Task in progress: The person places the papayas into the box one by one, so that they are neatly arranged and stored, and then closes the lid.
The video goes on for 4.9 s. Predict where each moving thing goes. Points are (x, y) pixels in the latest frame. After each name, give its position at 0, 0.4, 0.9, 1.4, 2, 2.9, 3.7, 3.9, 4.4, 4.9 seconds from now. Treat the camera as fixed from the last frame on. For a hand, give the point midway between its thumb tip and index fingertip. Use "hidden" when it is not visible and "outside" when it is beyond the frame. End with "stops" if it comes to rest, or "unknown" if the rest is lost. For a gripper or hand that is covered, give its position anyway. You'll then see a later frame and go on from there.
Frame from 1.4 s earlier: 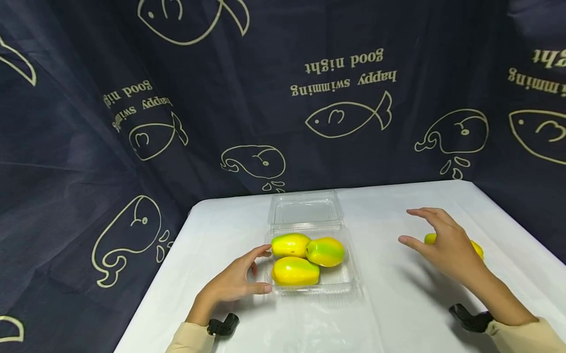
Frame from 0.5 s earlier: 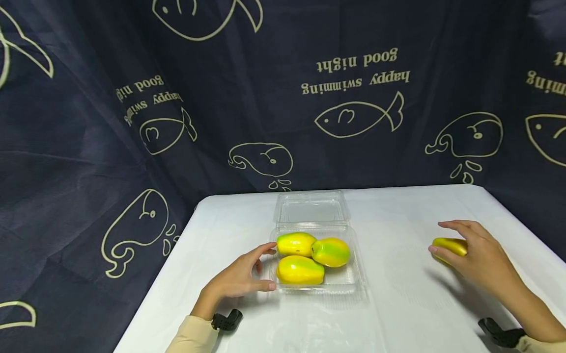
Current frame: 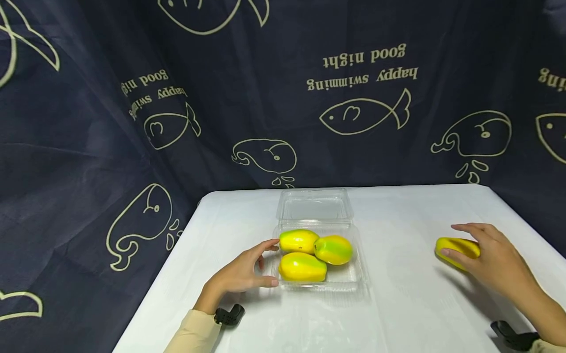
yellow papaya: (460, 252) (460, 252) (460, 252) (457, 251) (455, 250) (458, 252) (463, 250) (462, 245) (455, 239) (441, 235)
right hand: (450, 240) (449, 242) (451, 242) (448, 244) (448, 247) (454, 251) (454, 246) (454, 243) (448, 235) (436, 232)

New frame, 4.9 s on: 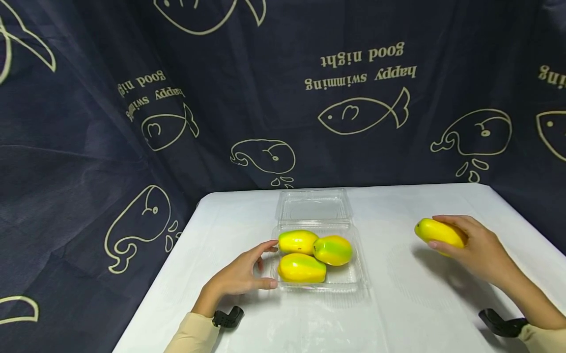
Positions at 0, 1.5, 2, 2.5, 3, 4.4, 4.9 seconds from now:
yellow papaya: (440, 235) (383, 244) (363, 249) (350, 253) (341, 262) (338, 259) (337, 257)
right hand: (436, 232) (378, 238) (359, 244) (345, 248) (334, 258) stops

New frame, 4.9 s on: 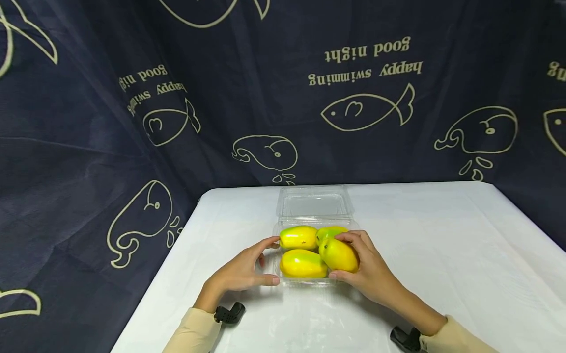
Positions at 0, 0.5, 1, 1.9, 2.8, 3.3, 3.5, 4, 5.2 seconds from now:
right hand: (334, 259) (332, 260) (330, 261) (328, 258) (328, 256) (343, 234) (349, 224) (348, 215) (352, 215)

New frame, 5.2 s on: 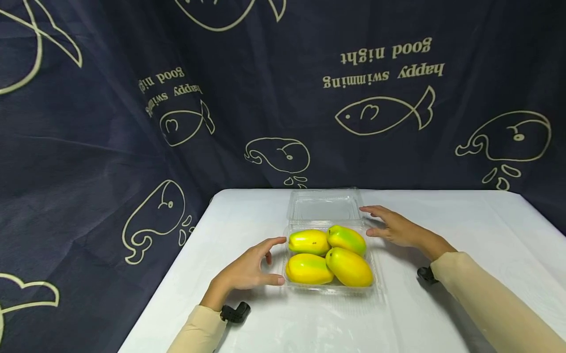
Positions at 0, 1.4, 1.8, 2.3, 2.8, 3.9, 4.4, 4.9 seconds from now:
left hand: (287, 261) (287, 261) (287, 261) (287, 261) (288, 261) (285, 260) (274, 247) (275, 244)
right hand: (365, 221) (367, 215) (368, 213) (368, 214) (370, 216) (377, 226) (379, 232) (380, 240)

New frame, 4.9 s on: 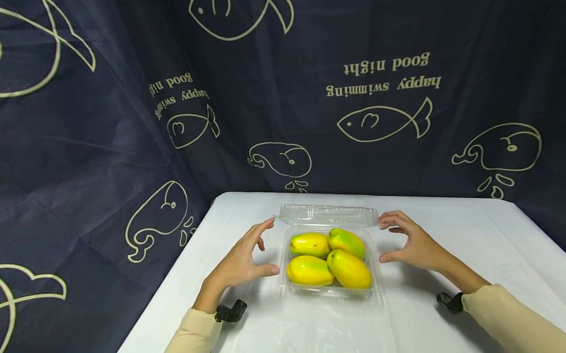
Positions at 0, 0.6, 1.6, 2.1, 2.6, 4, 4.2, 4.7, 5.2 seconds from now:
left hand: (277, 245) (284, 241) (286, 259) (286, 263) stops
right hand: (380, 243) (381, 245) (375, 260) (375, 267) (374, 271) (375, 273) stops

